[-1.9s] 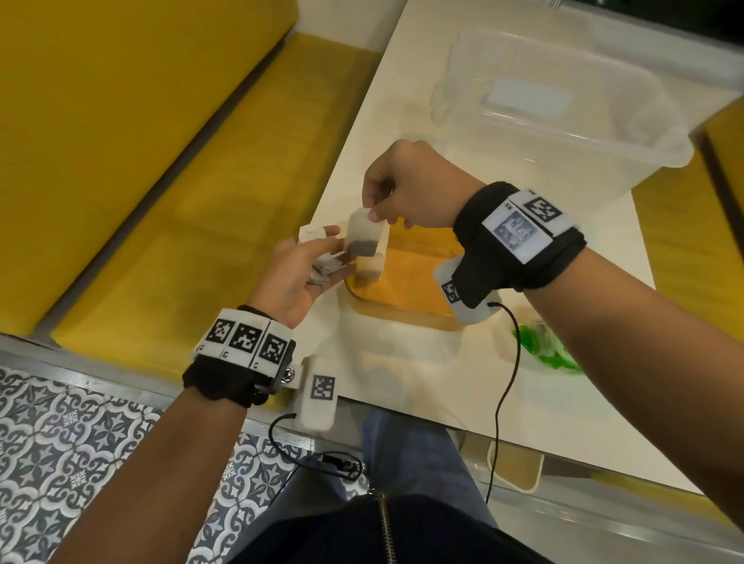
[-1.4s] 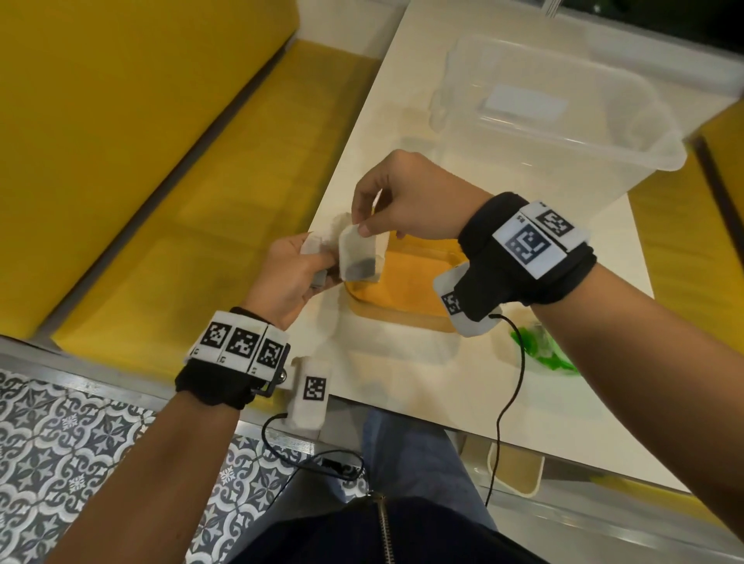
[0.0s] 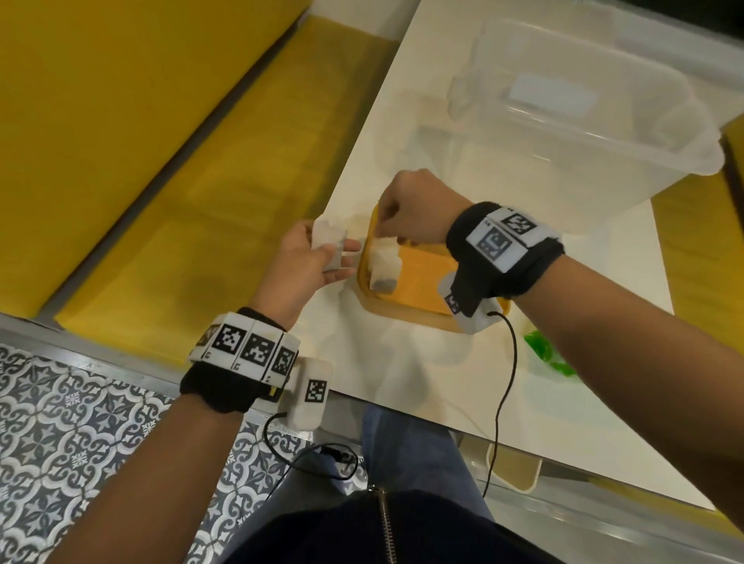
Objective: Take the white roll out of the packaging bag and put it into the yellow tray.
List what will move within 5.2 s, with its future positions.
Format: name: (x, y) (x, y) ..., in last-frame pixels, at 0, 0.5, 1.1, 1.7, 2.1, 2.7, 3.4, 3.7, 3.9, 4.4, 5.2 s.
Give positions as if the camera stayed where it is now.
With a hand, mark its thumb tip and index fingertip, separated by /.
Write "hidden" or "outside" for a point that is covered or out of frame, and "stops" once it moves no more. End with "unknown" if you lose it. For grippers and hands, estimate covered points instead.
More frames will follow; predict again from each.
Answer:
white roll: (329, 240) (387, 252) (382, 279) stops
green and clear packaging bag: (550, 354) (550, 354) (550, 354) (550, 354) (550, 354) (550, 354) (631, 362) (638, 359) (648, 361) (655, 365) (651, 355)
bunch of white rolls: hidden hidden hidden hidden hidden (620, 345) (603, 342) (606, 338) (628, 333) (665, 325) (602, 270)
left hand: (336, 236)/(337, 222) (348, 240)/(339, 216) (357, 260)/(352, 243) (361, 271)/(351, 252) (369, 281)/(369, 264) (533, 255)/(554, 242) (589, 363)/(603, 312) (593, 364)/(609, 313) (591, 360)/(612, 314) (608, 338)/(610, 306) (600, 212)/(635, 256)
right hand: (377, 229)/(387, 233) (405, 239)/(409, 243) (388, 266)/(398, 268) (400, 280)/(405, 274) (415, 267)/(421, 263) (679, 321)/(670, 312) (604, 353)/(603, 328) (620, 340)/(612, 336) (645, 334)/(645, 336) (686, 317)/(677, 317) (614, 253)/(612, 254)

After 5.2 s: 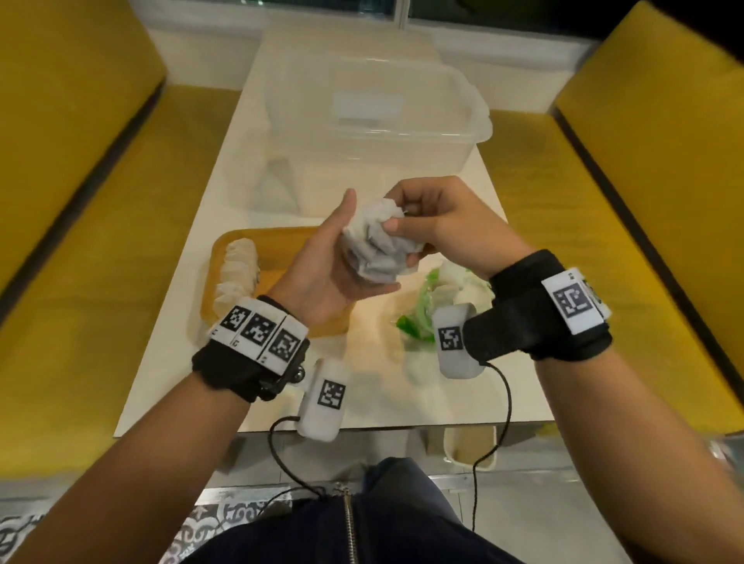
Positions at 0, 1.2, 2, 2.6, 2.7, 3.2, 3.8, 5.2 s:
green and clear packaging bag: (442, 300) (449, 312) (426, 282) stops
bunch of white rolls: (379, 241) (319, 263) (277, 265) (233, 265) (227, 262) (232, 262) (224, 266) (165, 270)
white roll: hidden hidden (305, 260) (283, 236) (279, 240) (273, 266) (239, 280) (294, 235)
left hand: (358, 194)/(409, 222) (332, 265)/(336, 257) (304, 272)/(305, 254) (255, 268)/(252, 254) (252, 264)/(251, 250) (258, 266)/(258, 252) (249, 279)/(249, 265) (192, 274)/(186, 255)
right hand: (385, 224)/(382, 226) (459, 283)/(453, 274) (302, 256)/(304, 247) (300, 233)/(295, 226) (295, 234)/(296, 239) (279, 251)/(287, 247) (256, 270)/(248, 265) (320, 206)/(296, 212)

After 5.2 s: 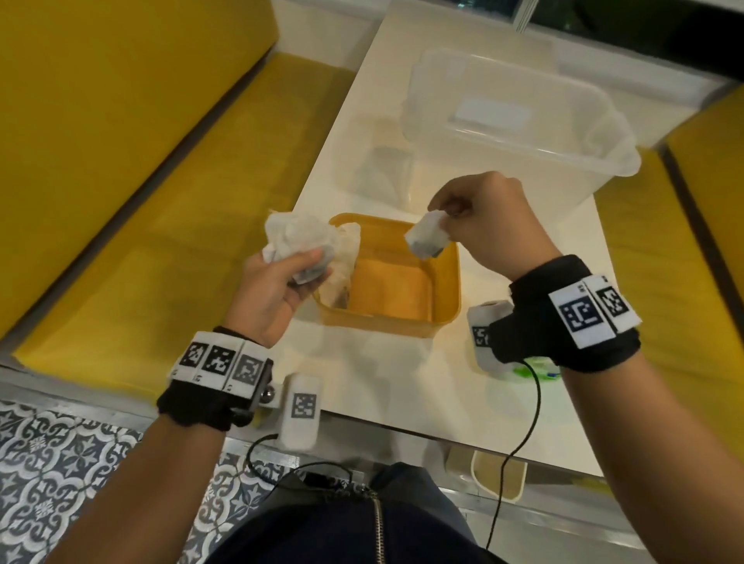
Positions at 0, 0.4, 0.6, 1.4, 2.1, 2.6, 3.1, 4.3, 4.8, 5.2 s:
bunch of white rolls: (299, 242) (251, 244) (253, 255) (285, 285) (268, 267) (302, 249) (297, 236) (267, 259) (265, 266) (270, 267)
white roll: (427, 235) (364, 290) (342, 298) (333, 294) (333, 292) (364, 301) (364, 301) (344, 296) (341, 291) (332, 291)
left hand: (322, 251)/(315, 231) (273, 250)/(263, 227) (274, 261)/(265, 240) (305, 294)/(301, 278) (292, 281)/(280, 259) (327, 262)/(326, 243) (316, 241)/(313, 221) (288, 263)/(276, 246) (287, 270)/(275, 254) (294, 274)/(286, 260)
right hand: (459, 211)/(431, 211) (372, 271)/(365, 277) (347, 284)/(335, 291) (352, 299)/(356, 303) (338, 291)/(344, 289) (330, 224)/(332, 214) (377, 261)/(370, 252) (345, 287)/(341, 288) (349, 279)/(340, 277) (342, 287)/(344, 289)

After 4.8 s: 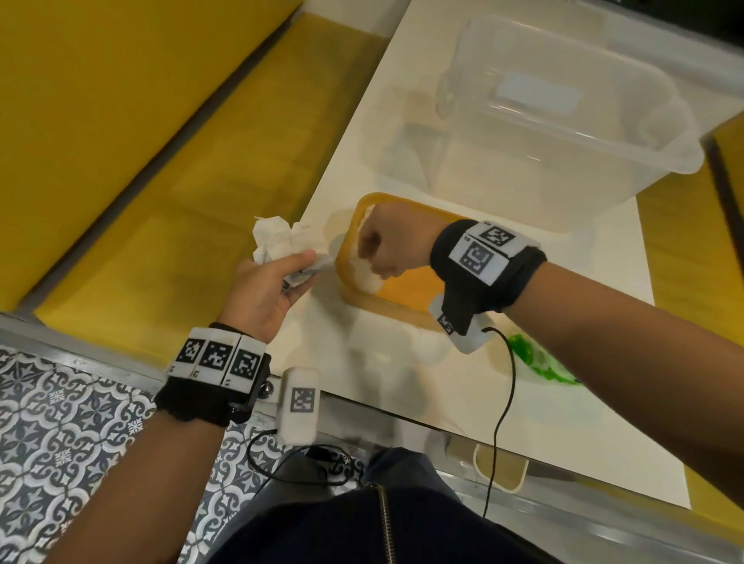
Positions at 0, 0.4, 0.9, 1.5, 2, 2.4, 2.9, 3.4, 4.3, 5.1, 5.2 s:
bunch of white rolls: (289, 245) (295, 247) (308, 253) (311, 256) (316, 259) (316, 264) (318, 263) (290, 245) (368, 215) (393, 217) (392, 218)
white roll: hidden hidden hidden hidden hidden hidden hidden hidden (398, 208) (457, 244) (441, 250)
left hand: (312, 251)/(301, 234) (319, 256)/(311, 241) (327, 265)/(318, 245) (330, 268)/(322, 249) (336, 272)/(329, 255) (337, 273)/(328, 257) (337, 273)/(329, 255) (313, 253)/(304, 238) (391, 220)/(397, 208) (419, 231)/(415, 216) (428, 237)/(424, 217)
right hand: (375, 265)/(365, 262) (367, 273)/(369, 275) (367, 270)/(363, 272) (361, 281)/(374, 296) (366, 280)/(376, 292) (368, 282)/(377, 295) (367, 282)/(377, 290) (378, 266)/(379, 269) (400, 222)/(402, 208) (466, 232)/(465, 226) (448, 243)/(452, 236)

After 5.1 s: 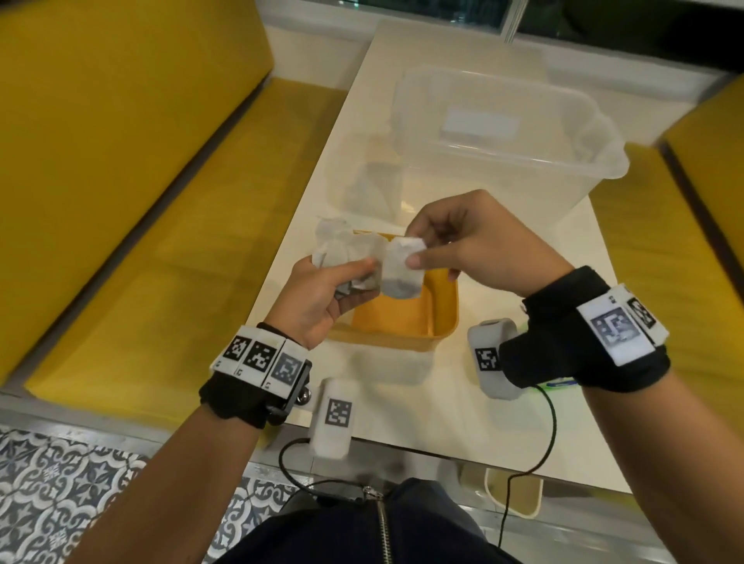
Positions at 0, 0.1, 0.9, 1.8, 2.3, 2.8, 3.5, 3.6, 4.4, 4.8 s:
bunch of white rolls: (346, 250) (344, 251) (355, 261) (331, 253) (267, 247) (286, 273) stops
white roll: (402, 267) (389, 275) (391, 268) (361, 248) (381, 251) (372, 260) (376, 261) stops
left hand: (371, 260)/(368, 247) (378, 265)/(375, 247) (383, 268)/(382, 253) (355, 258)/(353, 252) (280, 252)/(282, 240) (297, 273)/(296, 267) (306, 277)/(307, 273) stops
right hand: (408, 256)/(407, 251) (394, 267)/(397, 261) (386, 250)/(380, 237) (361, 225)/(367, 222) (396, 234)/(386, 238) (385, 245)/(384, 240) (386, 238)/(380, 235) (388, 238)/(382, 235) (391, 231)/(385, 231) (387, 229)/(382, 228)

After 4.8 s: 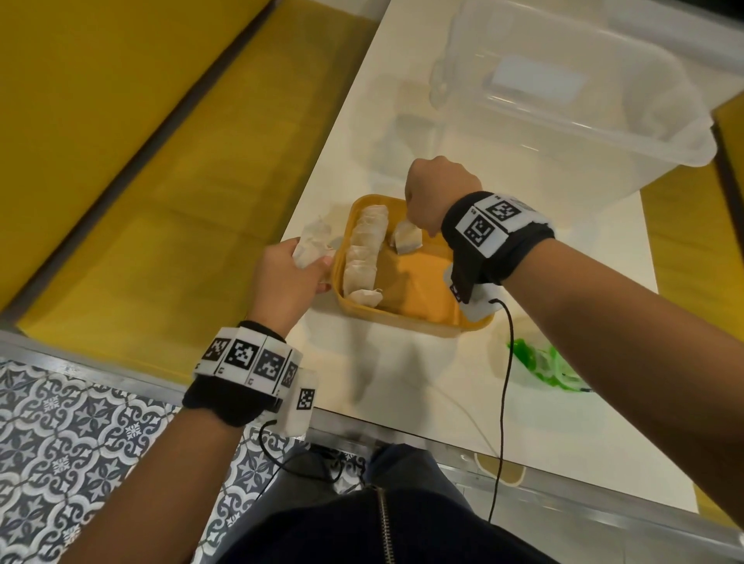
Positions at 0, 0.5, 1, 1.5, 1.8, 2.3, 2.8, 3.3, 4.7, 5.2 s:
bunch of white rolls: (314, 245) (313, 246) (315, 247) (305, 255) (304, 253) (302, 263) (302, 257) (300, 254) (361, 234) (362, 239)
white roll: (407, 236) (401, 230) (406, 225) (411, 220) hidden hidden hidden hidden hidden hidden
white roll: hidden (401, 266) (398, 276) (398, 260) (398, 250) (404, 235) (404, 236) (402, 234) hidden hidden
white roll: hidden hidden hidden hidden hidden hidden hidden hidden (383, 295) (390, 273)
left hand: (331, 251)/(332, 248) (332, 251)/(331, 246) (335, 248)/(333, 251) (319, 254)/(315, 247) (319, 254)/(318, 249) (319, 265)/(317, 259) (320, 261)/(318, 258) (317, 259)/(315, 253) (387, 255)/(385, 241) (380, 240)/(388, 248)
right hand: (424, 199)/(417, 197) (414, 195)/(409, 193) (392, 269)/(409, 254) (381, 277)/(394, 274) (407, 242)/(412, 239) (420, 197)/(425, 197) (412, 216)/(424, 203) (420, 201)/(415, 198) (401, 266)/(402, 268) (403, 253)/(401, 240)

